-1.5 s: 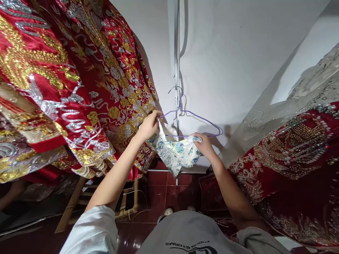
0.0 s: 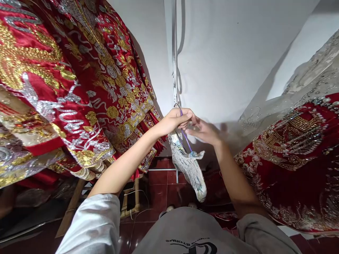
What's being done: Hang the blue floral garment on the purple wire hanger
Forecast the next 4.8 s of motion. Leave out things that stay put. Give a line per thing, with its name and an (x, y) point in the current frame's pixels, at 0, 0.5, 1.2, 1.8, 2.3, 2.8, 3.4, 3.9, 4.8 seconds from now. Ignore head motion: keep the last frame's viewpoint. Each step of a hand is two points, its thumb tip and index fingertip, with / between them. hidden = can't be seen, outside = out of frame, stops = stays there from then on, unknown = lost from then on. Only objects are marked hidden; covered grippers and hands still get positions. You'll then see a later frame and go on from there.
blue floral garment: (188, 166) (159, 166) (177, 148) (174, 141) (174, 139) (172, 142) (171, 146) (168, 147) (166, 154)
purple wire hanger: (184, 133) (164, 128) (173, 117) (168, 122) stops
left hand: (196, 113)/(193, 124) (165, 101)/(166, 103) (158, 111)/(164, 105) (156, 126)/(150, 120) (172, 155)/(169, 150) (170, 161)/(170, 163) (169, 168)/(169, 168) (172, 171)/(173, 172) (162, 120)/(164, 121)
right hand: (186, 131)/(181, 123) (164, 112)/(177, 119) (169, 100)/(179, 107) (176, 133)/(176, 143) (177, 151)/(175, 155) (176, 144)/(176, 152) (169, 161)/(172, 168) (173, 146)/(172, 152) (171, 129)/(169, 136)

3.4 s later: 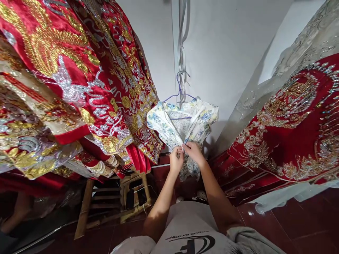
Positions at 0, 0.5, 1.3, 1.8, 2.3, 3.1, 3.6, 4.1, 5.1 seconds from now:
blue floral garment: (183, 131) (182, 131) (182, 135) (187, 134) (194, 159) (187, 151) (183, 142) (183, 135) (193, 132)
purple wire hanger: (181, 107) (181, 107) (181, 107) (181, 107) (181, 107) (181, 107) (181, 107) (189, 103) (187, 103)
left hand: (184, 151)/(184, 151) (187, 153)/(188, 154) (179, 101)/(179, 103) (155, 135)/(156, 137) (197, 130)/(198, 132) (177, 150)/(174, 157) (163, 137)/(161, 139) (164, 109)/(168, 103) (157, 110)/(158, 109)
right hand: (183, 145)/(186, 150) (188, 127)/(187, 134) (183, 112)/(182, 119) (188, 136)/(188, 142) (195, 134)/(188, 140) (191, 124)/(185, 118) (197, 114)/(196, 116) (200, 116)/(199, 115) (212, 106)/(208, 107)

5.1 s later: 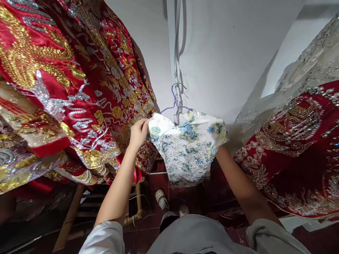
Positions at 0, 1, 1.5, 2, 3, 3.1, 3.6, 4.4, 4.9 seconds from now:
blue floral garment: (185, 147) (191, 169) (171, 191) (182, 153) (170, 146) (170, 145) (182, 139) (178, 135) (178, 138)
purple wire hanger: (179, 118) (182, 138) (186, 139) (192, 113) (182, 115) stops
left hand: (149, 122)/(151, 120) (184, 134)/(184, 139) (197, 130)/(199, 134) (136, 130)/(153, 129) unknown
right hand: (207, 121)/(204, 121) (180, 141)/(179, 125) (189, 131)/(190, 121) (202, 103)/(206, 108) (180, 156)/(182, 162) (181, 159)/(182, 166) (182, 137)/(183, 146) (183, 128)/(183, 135) (186, 148)/(189, 153)

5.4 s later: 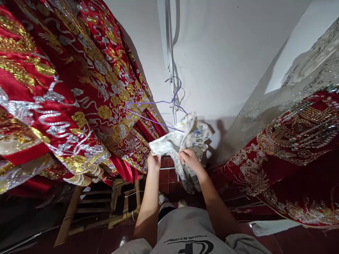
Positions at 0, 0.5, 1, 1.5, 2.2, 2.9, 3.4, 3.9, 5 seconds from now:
blue floral garment: (183, 143) (177, 177) (179, 167) (176, 159) (169, 151) (173, 155) (185, 144) (181, 145) (165, 161)
purple wire hanger: (165, 115) (165, 115) (165, 115) (165, 115) (165, 115) (174, 114) (172, 114) (172, 113) (160, 102)
left hand: (154, 147)/(155, 145) (176, 151)/(177, 153) (171, 167)/(172, 169) (154, 158)/(148, 162) (143, 145)/(138, 144) (152, 118)/(157, 118) (148, 110)/(150, 107) (155, 111)/(158, 109) (163, 89)/(165, 96)
right hand: (180, 154)/(180, 161) (178, 153)/(170, 160) (185, 131)/(182, 133) (179, 126)/(178, 132) (185, 128)/(185, 132) (200, 137)/(209, 119) unknown

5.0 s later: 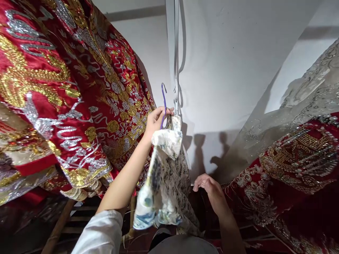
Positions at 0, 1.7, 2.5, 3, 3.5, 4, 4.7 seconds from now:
blue floral garment: (167, 180) (173, 164) (178, 151) (176, 151) (173, 154) stops
purple wire hanger: (166, 123) (173, 133) stops
left hand: (169, 110)/(171, 115) (172, 174)/(172, 170) (180, 174)/(180, 175) (173, 174)/(175, 174) (177, 178)/(178, 177) (178, 177)/(179, 179) (147, 131)/(149, 132)
right hand: (206, 180)/(195, 186) (178, 154)/(181, 162) (178, 173)/(179, 181) (174, 170)/(177, 177) (179, 177)/(182, 181) (180, 135)/(180, 141) (175, 147)/(180, 153)

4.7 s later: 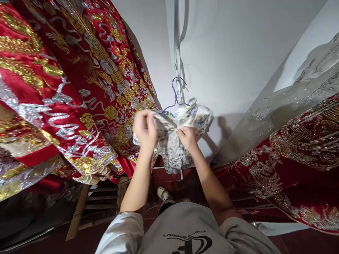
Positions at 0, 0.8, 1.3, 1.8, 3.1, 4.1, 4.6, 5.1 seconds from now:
blue floral garment: (175, 139) (184, 171) (179, 169) (181, 150) (184, 151) (183, 150) (169, 180) (186, 153)
purple wire hanger: (176, 113) (176, 113) (176, 113) (176, 113) (178, 115) (163, 114) (193, 146) (186, 114)
left hand: (148, 116)/(151, 116) (178, 151)/(180, 151) (175, 169)/(178, 170) (149, 150)/(152, 148) (158, 113)/(160, 107) (162, 92)/(160, 108) (206, 121)/(198, 132) (169, 109)/(173, 106)
right hand: (179, 132)/(184, 138) (178, 165)/(175, 163) (189, 137)/(183, 130) (201, 128)/(204, 131) (221, 120)/(212, 124) (205, 142)/(188, 130) (200, 132)/(192, 130) (198, 102)/(200, 106)

